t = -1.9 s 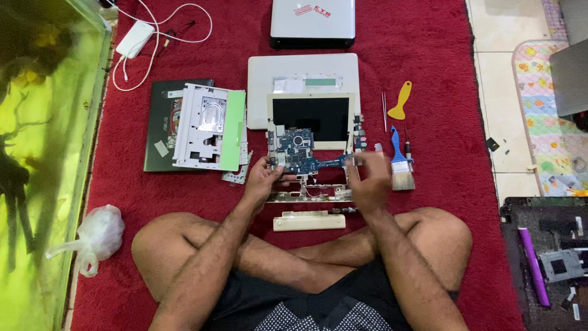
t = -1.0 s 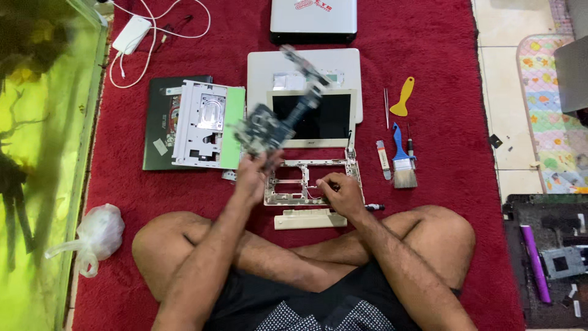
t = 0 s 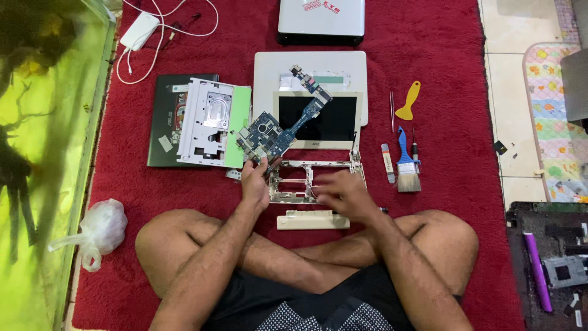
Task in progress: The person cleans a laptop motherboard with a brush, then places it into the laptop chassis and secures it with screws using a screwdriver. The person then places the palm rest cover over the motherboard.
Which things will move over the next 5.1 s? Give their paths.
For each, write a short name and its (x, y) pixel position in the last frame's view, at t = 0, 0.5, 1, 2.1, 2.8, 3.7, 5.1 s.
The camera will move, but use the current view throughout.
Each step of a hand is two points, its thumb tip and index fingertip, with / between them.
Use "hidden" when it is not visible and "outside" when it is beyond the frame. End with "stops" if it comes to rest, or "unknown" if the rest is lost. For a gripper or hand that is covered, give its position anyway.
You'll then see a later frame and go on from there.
blue laptop motherboard: (278, 139) (270, 129) (246, 81) (303, 195) (317, 184) (303, 177) (314, 187)
white laptop chassis with screen: (317, 150) (311, 141) (311, 94) (313, 90) stops
blue-handled paintbrush: (406, 164) (406, 164) (406, 164) (397, 152) (335, 168) (327, 190) (336, 189)
left hand: (259, 163)/(256, 162) (256, 149)/(252, 144) (235, 102)/(233, 102) (269, 170)/(270, 170) (302, 192)/(294, 165) (274, 173)/(277, 160) (292, 174)/(301, 170)
right hand: (317, 201)/(315, 195) (354, 159)/(361, 143) (357, 108)/(357, 109) (387, 156)/(397, 142) (326, 166)/(328, 159) (321, 193)/(320, 189) (335, 176)/(317, 179)

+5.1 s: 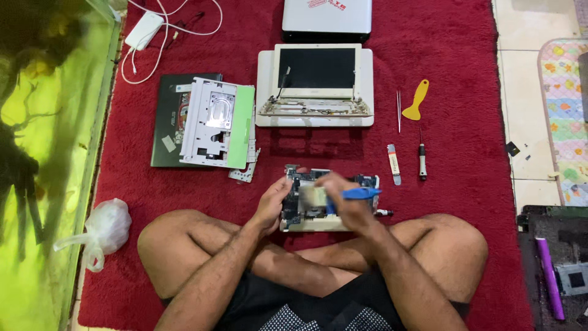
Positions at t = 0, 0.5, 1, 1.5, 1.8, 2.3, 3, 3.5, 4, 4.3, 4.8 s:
blue laptop motherboard: (315, 190) (310, 183) (301, 179) (286, 182) (285, 184) (285, 182) (286, 181) (288, 177) (304, 187) (310, 186) (312, 203)
blue-handled paintbrush: (336, 195) (308, 216) (366, 166) (366, 174) (364, 173) (351, 168) (334, 175) (351, 173) (352, 192) (353, 195) (334, 192)
left hand: (293, 177)/(302, 174) (280, 171)/(290, 170) (271, 167)/(281, 168) (261, 169)/(264, 165) (256, 170)/(261, 166) (256, 169)/(263, 168) (256, 167)/(265, 171) (262, 165)/(261, 160) (279, 182)/(295, 175) (253, 166)/(280, 162) (282, 168)/(294, 173)
right hand: (335, 181)/(317, 183) (294, 214)/(292, 209) (353, 160)/(348, 159) (356, 164)/(356, 162) (352, 170)/(354, 165) (340, 165)/(343, 161) (323, 171)/(322, 166) (337, 164)/(335, 163) (327, 183)/(329, 178) (334, 183)/(331, 176) (329, 175)/(316, 173)

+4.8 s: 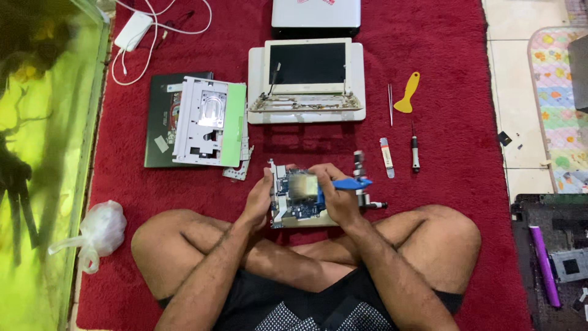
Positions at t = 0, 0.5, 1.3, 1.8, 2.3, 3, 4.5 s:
blue laptop motherboard: (306, 198) (296, 191) (284, 194) (275, 195) (227, 173) (274, 183) (302, 182)
white laptop chassis with screen: (307, 86) (307, 86) (307, 86) (307, 86) (309, 111) (310, 140) (310, 140)
blue-handled paintbrush: (326, 186) (342, 181) (411, 152) (415, 155) stops
left hand: (274, 163)/(288, 169) (266, 168)/(272, 165) (243, 150)/(256, 162) (218, 158)/(256, 156) (168, 153)/(196, 140) (219, 159)/(242, 157) (274, 165)/(271, 166)
right hand: (322, 169)/(309, 169) (326, 179)/(322, 176) (399, 155)/(418, 144) (375, 100)/(367, 109) (353, 140)/(348, 133) (349, 184)/(355, 166) (353, 183)/(360, 164)

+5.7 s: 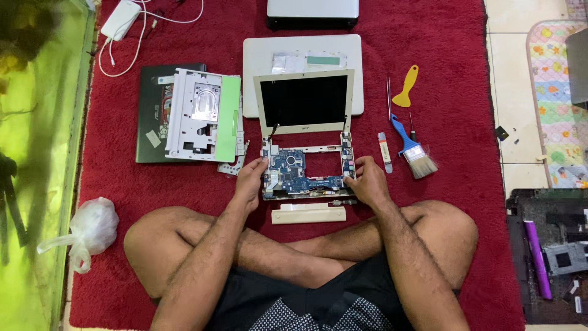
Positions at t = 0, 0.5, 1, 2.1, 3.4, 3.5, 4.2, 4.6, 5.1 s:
left hand: (267, 159)/(269, 160) (266, 164)/(265, 159) (266, 161)/(265, 158) (265, 170)/(264, 164) (266, 155)/(266, 149) (266, 156)/(265, 149) (264, 156)/(267, 150) (263, 156)/(265, 154) (268, 160)/(263, 154)
right hand: (346, 180)/(358, 163) (349, 180)/(358, 165) (326, 196)/(323, 188) (312, 201)/(312, 198) (298, 182)/(305, 160) (300, 181)/(306, 159) (306, 178)/(305, 162) stops

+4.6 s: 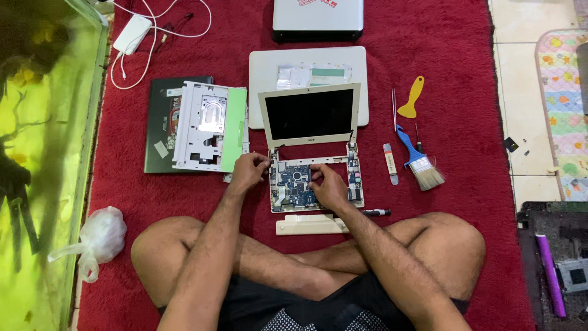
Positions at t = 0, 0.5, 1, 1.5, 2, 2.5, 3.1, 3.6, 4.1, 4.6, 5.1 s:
left hand: (268, 164)/(270, 162) (272, 168)/(267, 162) (274, 176)/(268, 165) (267, 166)/(269, 159) (268, 170)/(273, 165) (269, 171)/(272, 165) (269, 170)/(271, 166) (268, 170)/(271, 166) (269, 172)/(272, 166) (269, 171)/(271, 166) (273, 176)/(267, 165)
right hand: (311, 186)/(310, 169) (308, 188)/(309, 168) (299, 196)/(305, 166) (296, 196)/(292, 176) (285, 188)/(276, 168) (285, 188)/(277, 168) (284, 188)/(277, 168) (283, 180)/(276, 166) (276, 170)/(276, 164) (278, 175)/(278, 167) (328, 208)/(322, 190)

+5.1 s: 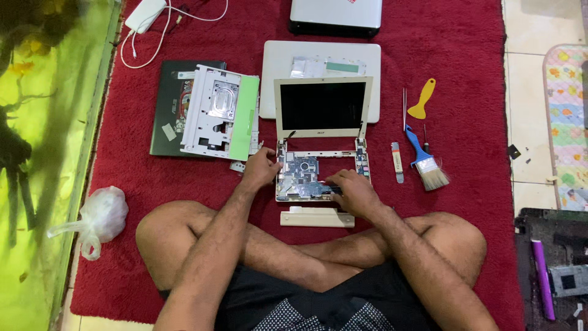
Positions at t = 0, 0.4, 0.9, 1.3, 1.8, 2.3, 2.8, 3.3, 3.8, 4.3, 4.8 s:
left hand: (280, 166)/(274, 155) (282, 189)/(284, 181) (278, 186)/(280, 182) (276, 196)/(277, 191) (272, 200)/(275, 185) (275, 199)/(275, 184) stops
right hand: (333, 200)/(328, 183) (327, 198)/(323, 185) (315, 202)/(316, 197) (287, 204)/(286, 194) (283, 205)/(284, 201) (283, 204)/(283, 198) (285, 201)/(283, 195) (286, 198)/(284, 192) (286, 199)/(285, 193) (287, 208)/(284, 194) (287, 207)/(284, 195)

